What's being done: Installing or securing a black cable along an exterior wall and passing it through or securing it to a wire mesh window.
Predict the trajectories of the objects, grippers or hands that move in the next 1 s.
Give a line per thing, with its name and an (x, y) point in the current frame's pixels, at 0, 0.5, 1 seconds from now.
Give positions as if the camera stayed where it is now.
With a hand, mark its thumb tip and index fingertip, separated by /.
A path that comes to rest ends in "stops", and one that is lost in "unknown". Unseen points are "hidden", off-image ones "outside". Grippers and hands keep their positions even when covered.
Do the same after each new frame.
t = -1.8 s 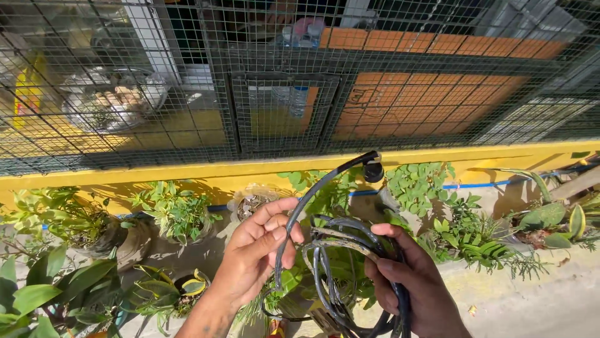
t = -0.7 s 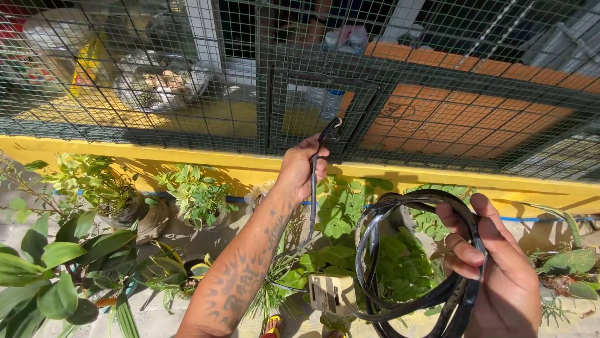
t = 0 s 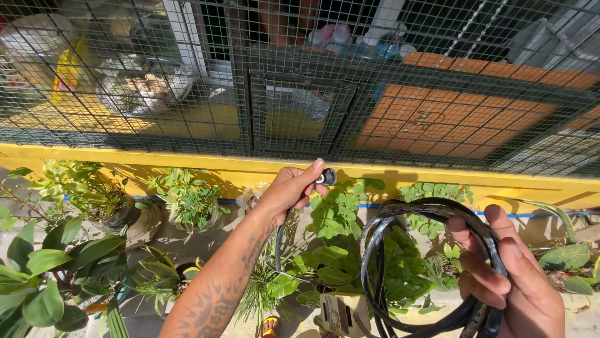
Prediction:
black extension cord with beige socket: (398, 208) (403, 209) (414, 215)
left hand: (317, 158)/(317, 188) (321, 173)/(331, 187) (330, 199)/(337, 210)
right hand: (511, 247)/(493, 214) (533, 251)/(508, 216) (575, 267)/(543, 234)

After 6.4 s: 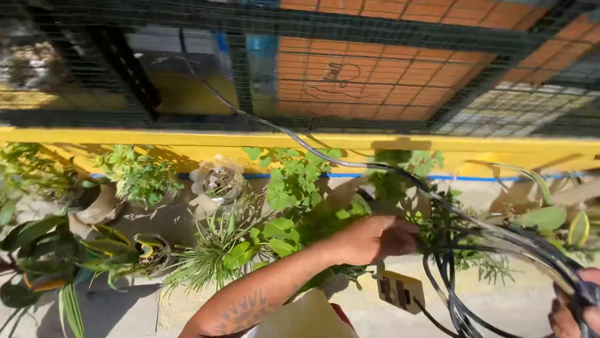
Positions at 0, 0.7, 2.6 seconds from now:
black extension cord with beige socket: (459, 239) (497, 337) (420, 293)
left hand: (409, 247)/(415, 232) (518, 303)/(487, 312) (255, 309)/(257, 306)
right hand: (586, 324)/(574, 296) outside/(523, 300) unknown

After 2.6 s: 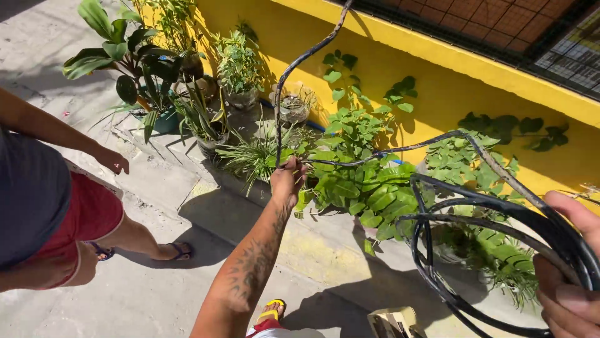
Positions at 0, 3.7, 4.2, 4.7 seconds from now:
black extension cord with beige socket: (459, 202) outside outside outside
left hand: (294, 159)/(297, 160) outside outside outside

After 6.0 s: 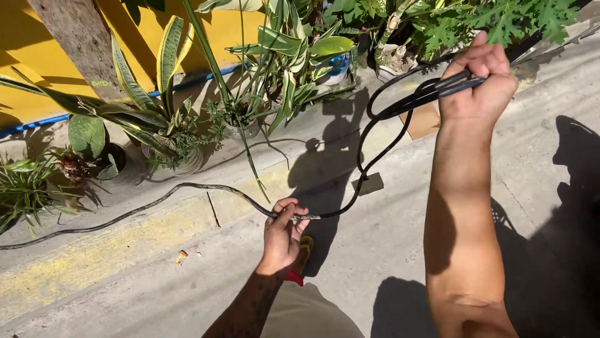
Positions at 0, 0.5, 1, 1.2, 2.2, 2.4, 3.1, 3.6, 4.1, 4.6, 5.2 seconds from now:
black extension cord with beige socket: (364, 174) (434, 55) outside outside (473, 37) (497, 11) (582, 2) outside outside outside outside
left hand: (289, 207)/(292, 204) (340, 106)/(342, 104) (260, 60)/(262, 53) (341, 16)/(354, 4) unknown

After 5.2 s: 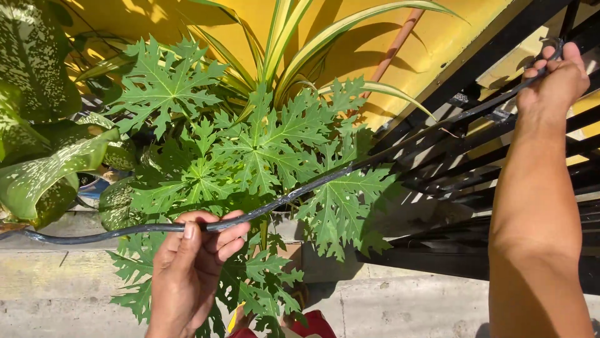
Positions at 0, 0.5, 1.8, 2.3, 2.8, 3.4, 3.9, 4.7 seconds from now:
black extension cord with beige socket: (309, 186) (292, 183) (283, 114) outside stops
left hand: (189, 223)/(213, 219) (203, 200)/(218, 200) (144, 196)/(161, 183) (119, 238)/(129, 229) outside outside outside unknown
right hand: (550, 65)/(566, 47) (462, 108)/(461, 103) (414, 102)/(405, 98) unknown

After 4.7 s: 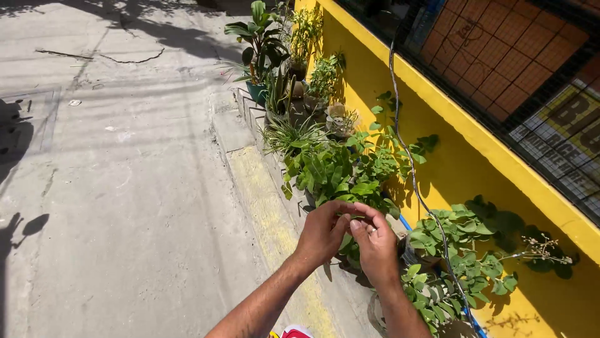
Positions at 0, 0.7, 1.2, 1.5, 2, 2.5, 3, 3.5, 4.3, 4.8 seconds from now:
black extension cord with beige socket: (417, 192) (417, 192) (402, 0) (397, 14) (393, 71) outside outside outside (410, 66) (409, 74)
left hand: (346, 212)/(350, 205) (369, 53)/(373, 49) (390, 15)/(394, 9) (390, 23)/(394, 20) (380, 57)/(383, 53) (376, 17)/(378, 9) (377, 9)/(383, 5) (383, 7)/outside outside (388, 8)/(396, 0)
right hand: (353, 219)/(353, 201) (382, 69)/(392, 64) (396, 72)/(407, 64) (396, 58)/(408, 50) (377, 87)/(384, 82) outside outside outside (408, 15)/(415, 3) (403, 20)/(409, 19)

